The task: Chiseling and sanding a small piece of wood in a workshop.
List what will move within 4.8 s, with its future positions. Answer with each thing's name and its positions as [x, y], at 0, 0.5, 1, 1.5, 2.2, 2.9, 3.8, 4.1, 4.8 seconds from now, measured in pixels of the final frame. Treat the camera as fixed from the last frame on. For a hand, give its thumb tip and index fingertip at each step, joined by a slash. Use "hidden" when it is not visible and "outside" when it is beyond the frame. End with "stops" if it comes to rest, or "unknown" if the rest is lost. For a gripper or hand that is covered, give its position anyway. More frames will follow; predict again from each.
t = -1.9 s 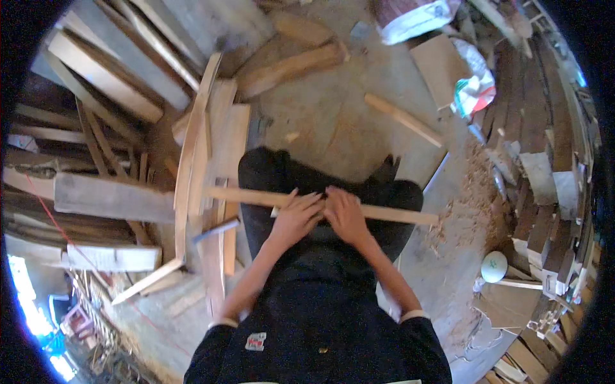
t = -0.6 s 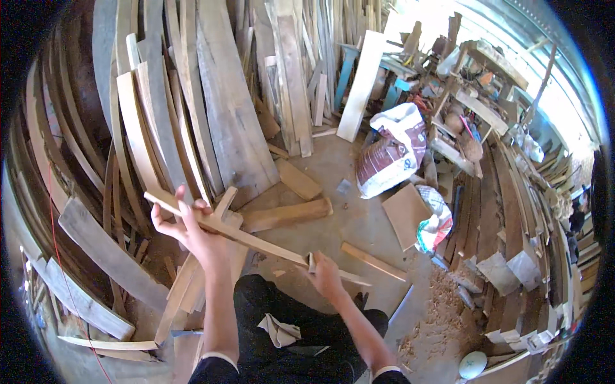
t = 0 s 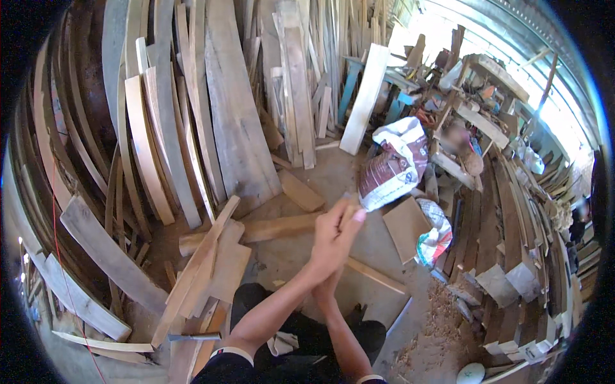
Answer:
long narrow wooden slat: [341, 223] [388, 232] [391, 228] [385, 220] [399, 234] [390, 237] [377, 228] [376, 228] [361, 212]
left hand: [361, 215]/[357, 217] [404, 230]/[397, 235] [406, 233]/[398, 239] [396, 228]/[391, 236] [413, 239]/[402, 243] [407, 237]/[397, 241] [389, 228]/[380, 234] [389, 228]/[377, 234] [379, 214]/[381, 226]
right hand: [307, 260]/[312, 257] [343, 259]/[345, 258] [333, 269]/[333, 271] [318, 280]/[321, 279] [321, 283]/[327, 281] [325, 274]/[330, 273] [327, 266]/[330, 267] [310, 284]/[316, 286] [335, 277]/[323, 273]

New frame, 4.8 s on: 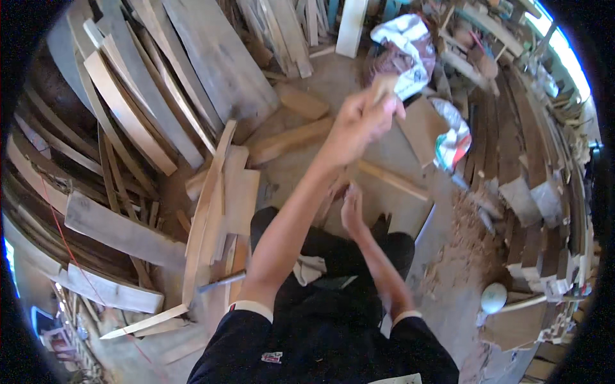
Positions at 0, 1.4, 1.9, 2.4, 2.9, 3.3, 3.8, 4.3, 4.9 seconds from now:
long narrow wooden slat: [370, 108] [384, 112] [399, 120] [401, 120] [406, 130] [391, 119] [381, 150] [377, 168] [373, 153]
small folded sandpaper: [341, 192] hidden hidden hidden hidden hidden hidden hidden [353, 173]
left hand: [395, 102]/[399, 118] [402, 116]/[401, 124] [415, 123]/[412, 126] [421, 125]/[421, 128] [430, 135]/[428, 142] [411, 129]/[405, 134] [382, 173]/[374, 167] [376, 185]/[373, 172] [357, 185]/[359, 165]
right hand: [351, 188]/[337, 185] [377, 158]/[360, 151] [368, 167]/[361, 162] [351, 188]/[350, 180] [365, 187]/[350, 186] [380, 150]/[363, 146] [384, 160]/[372, 159] [399, 110]/[392, 129] [439, 81]/[397, 111]

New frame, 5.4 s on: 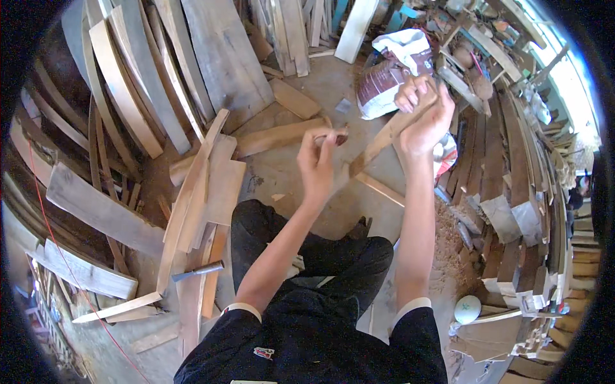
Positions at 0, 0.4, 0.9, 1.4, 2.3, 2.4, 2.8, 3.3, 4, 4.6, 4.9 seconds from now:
long narrow wooden slat: [375, 148] [382, 134] [390, 144] [390, 146] [384, 166] [384, 166] [384, 167] [392, 167] [384, 175] [361, 192] [364, 191]
small folded sandpaper: [340, 137] [367, 142] [377, 164] [389, 146] [352, 198] [357, 195] [348, 201] [374, 180] [355, 197] [211, 228] [220, 255]
left hand: [333, 136]/[333, 134] [388, 157]/[385, 130] [376, 166]/[373, 140] [390, 157]/[390, 132] [354, 192]/[355, 176] [361, 188]/[362, 172] [350, 196]/[349, 178] [371, 186]/[372, 169] [356, 198]/[357, 182] [206, 219]/[197, 217] [288, 255]/[283, 236]
right hand: [446, 86]/[424, 92] [444, 84]/[419, 88] [449, 88]/[433, 97] [448, 90]/[430, 101] [466, 109]/[447, 119] [466, 109]/[448, 118] [467, 111]/[448, 120] [468, 115]/[450, 119] [488, 124]/[460, 126] [482, 128]/[464, 139] [476, 124]/[466, 146]

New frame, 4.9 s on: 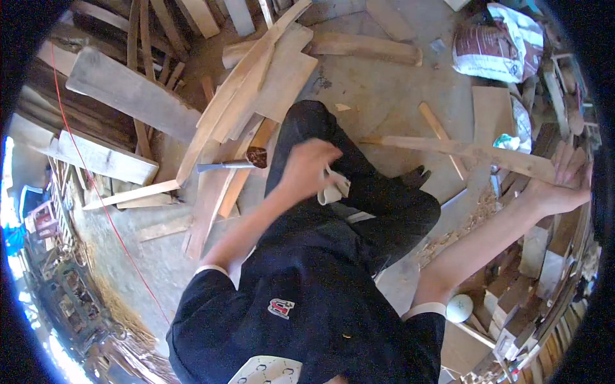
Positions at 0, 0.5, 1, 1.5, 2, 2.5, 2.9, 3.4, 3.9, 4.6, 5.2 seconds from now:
long narrow wooden slat: [459, 149] [437, 149] [455, 157] [449, 152] [501, 172] [517, 183] [510, 155] [495, 148] [498, 147] [496, 145] [492, 144]
beige cloth rag: [333, 187] [501, 143] [383, 158] [257, 138] hidden hidden hidden hidden hidden hidden hidden
wide steel chisel: [226, 166] [226, 166] [226, 166] [226, 166] [226, 166] [221, 171] [223, 162] [392, 145] [454, 162] [455, 160] [440, 149]
left hand: [335, 177]/[337, 154] [491, 171]/[501, 132] [396, 152]/[400, 146] [272, 153]/[268, 140] [239, 172]/[249, 174] [245, 141]/[253, 143] [228, 152]/[229, 150] [368, 160]/[372, 154] [419, 179]/[436, 155] [423, 175]/[439, 152] [410, 164]/[428, 144]
right hand: [591, 169]/[574, 179] [588, 188]/[571, 191] [581, 205]/[575, 190] [584, 199]/[582, 175] [576, 187]/[564, 191] [573, 183]/[563, 193] [585, 158]/[573, 154] [585, 159]/[572, 156] [586, 165]/[575, 163] [587, 162]/[576, 160] [587, 167]/[575, 162]

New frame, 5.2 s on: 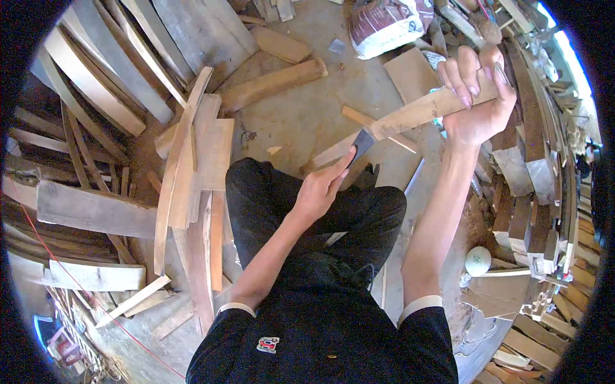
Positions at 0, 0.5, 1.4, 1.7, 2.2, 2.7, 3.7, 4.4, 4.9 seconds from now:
wide steel chisel: [354, 154] [354, 150] [356, 145] [352, 147] [372, 146] [371, 146] [361, 153] [356, 154] [363, 149]
left hand: [346, 175]/[352, 149] [339, 172]/[348, 150] [342, 168]/[353, 147] [339, 169]/[350, 149] [355, 169]/[366, 147] [357, 169]/[368, 145] [350, 177]/[359, 154] [357, 164]/[352, 167] [362, 158]/[356, 163]
right hand: [507, 75]/[491, 80] [505, 82]/[491, 86] [508, 92]/[492, 88] [507, 96]/[493, 92] [514, 101]/[499, 98] [514, 100]/[500, 95] [504, 76]/[492, 85] [491, 53]/[475, 74] [484, 49]/[468, 73]

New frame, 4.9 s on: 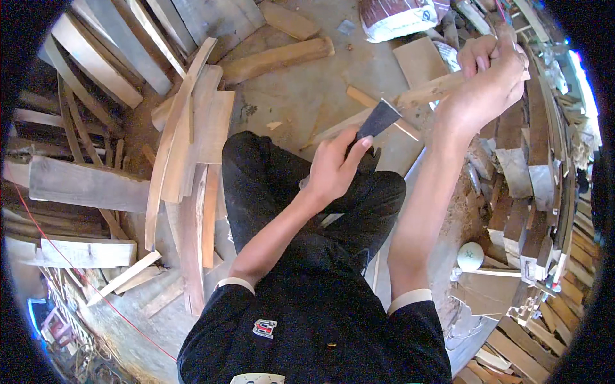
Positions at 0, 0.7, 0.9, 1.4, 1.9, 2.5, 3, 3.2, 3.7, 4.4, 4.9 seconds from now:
long narrow wooden slat: [411, 99] [410, 100] [418, 97] [411, 107] [430, 102] [403, 111] [405, 114] [406, 114] [406, 116] [405, 108] [408, 105]
wide steel chisel: [369, 130] [369, 129] [381, 122] [368, 132] [394, 122] [352, 152] [363, 150] [369, 145] [373, 143] [309, 192] [320, 180]
left hand: [367, 139]/[359, 144] [367, 140]/[361, 143] [377, 136]/[372, 140] [367, 140]/[357, 148] [387, 133]/[375, 139] [349, 165]/[348, 135] [358, 165]/[362, 136] [362, 160]/[368, 133] [368, 157]/[370, 132] [307, 166]/[307, 154] [326, 173]/[325, 148]
right hand: [507, 42]/[489, 62] [507, 45]/[487, 60] [507, 48]/[488, 63] [510, 57]/[491, 68] [516, 56]/[502, 69] [531, 75]/[517, 80] [533, 84]/[518, 90] [534, 87]/[520, 94] [532, 87]/[520, 97] [523, 70]/[513, 75] [523, 67]/[512, 76]

